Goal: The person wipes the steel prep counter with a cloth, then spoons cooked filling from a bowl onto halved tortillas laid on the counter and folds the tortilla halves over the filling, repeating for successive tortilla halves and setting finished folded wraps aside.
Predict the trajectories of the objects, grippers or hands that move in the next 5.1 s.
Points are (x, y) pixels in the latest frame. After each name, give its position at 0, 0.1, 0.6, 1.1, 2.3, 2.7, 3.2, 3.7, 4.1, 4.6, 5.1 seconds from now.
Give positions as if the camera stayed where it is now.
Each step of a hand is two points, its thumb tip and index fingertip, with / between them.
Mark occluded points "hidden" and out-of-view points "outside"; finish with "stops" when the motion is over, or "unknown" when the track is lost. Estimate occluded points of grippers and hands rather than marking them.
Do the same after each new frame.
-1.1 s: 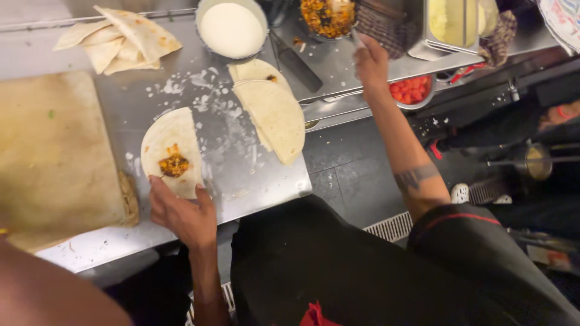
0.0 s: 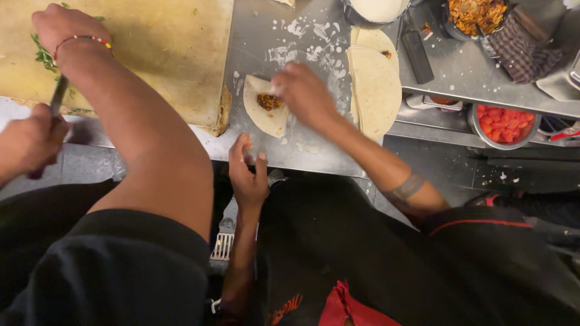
left hand: (261, 154)/(244, 135) (258, 149)/(246, 129) (252, 137)/(257, 115) (253, 135)/(254, 117) (264, 139)/(261, 121) (270, 132)/(258, 112) (271, 128)/(260, 112) (255, 119)/(250, 100) (280, 139)/(280, 114) (300, 141)/(289, 116) (300, 136)/(290, 109)
right hand: (284, 89)/(279, 87) (275, 110)/(271, 106) (273, 143)/(269, 126) (274, 141)/(267, 131) (266, 108)/(253, 104) (268, 86)/(255, 85) (273, 89)/(255, 88) (269, 90)/(248, 94) (295, 96)/(281, 91) (307, 113)/(287, 106) (310, 103)/(293, 97)

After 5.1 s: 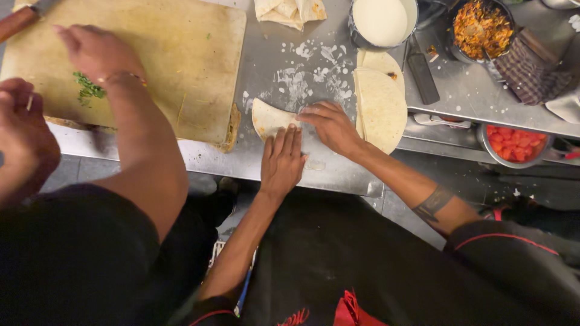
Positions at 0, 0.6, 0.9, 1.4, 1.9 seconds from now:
left hand: (306, 156)/(297, 130) (298, 161)/(288, 138) (292, 155)/(291, 134) (298, 155)/(294, 133) (286, 156)/(285, 138)
right hand: (317, 124)/(300, 118) (310, 135)/(296, 127) (309, 127)/(295, 121) (315, 124)/(303, 116) (315, 113)/(301, 108)

